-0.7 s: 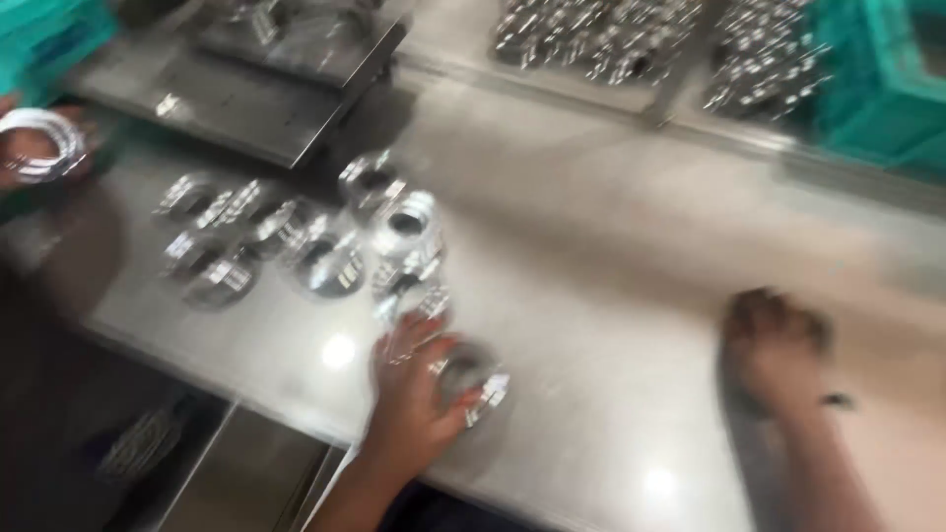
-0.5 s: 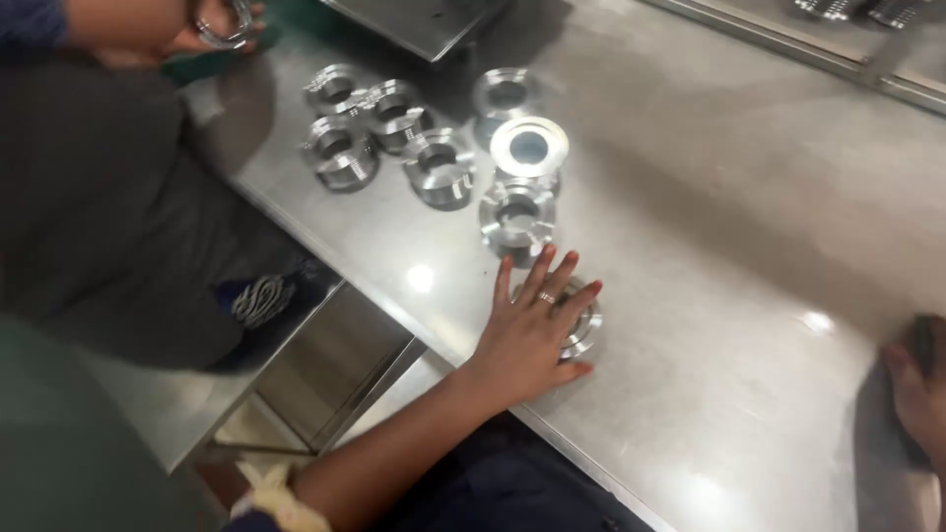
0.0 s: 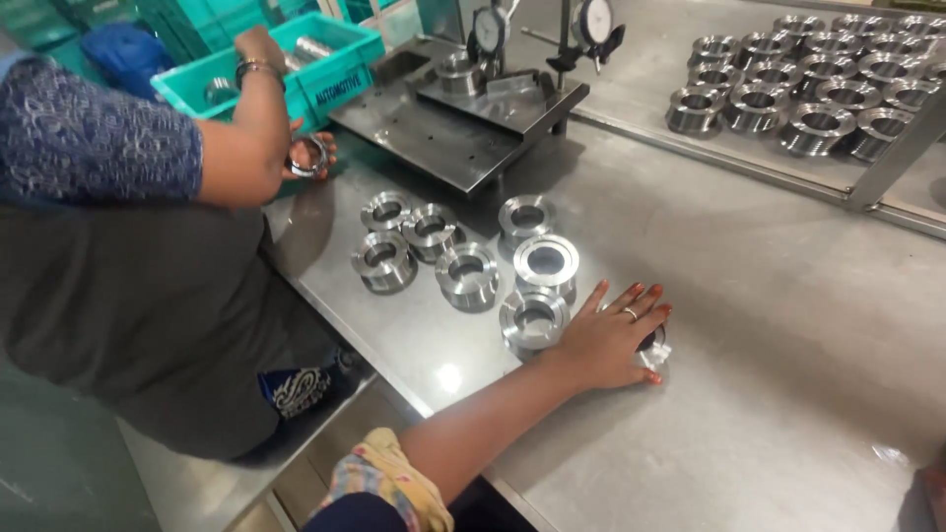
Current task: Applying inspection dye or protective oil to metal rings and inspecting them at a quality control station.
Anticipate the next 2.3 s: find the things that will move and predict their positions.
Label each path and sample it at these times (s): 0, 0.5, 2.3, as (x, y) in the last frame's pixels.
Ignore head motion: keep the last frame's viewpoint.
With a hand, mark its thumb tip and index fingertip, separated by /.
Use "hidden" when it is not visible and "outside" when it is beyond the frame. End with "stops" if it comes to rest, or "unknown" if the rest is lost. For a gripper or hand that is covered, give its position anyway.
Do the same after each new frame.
flanged steel ring: (637, 343) (667, 315) (667, 315)
flanged steel ring: (545, 265) (559, 256) (614, 299)
flanged steel ring: (526, 220) (544, 208) (589, 245)
flanged steel ring: (467, 275) (475, 257) (532, 271)
left hand: (656, 383)/(666, 308) (563, 253)/(532, 210) (405, 216)/(397, 188)
right hand: (888, 438)/(917, 418) (921, 465)/outside (881, 451)/(899, 437)

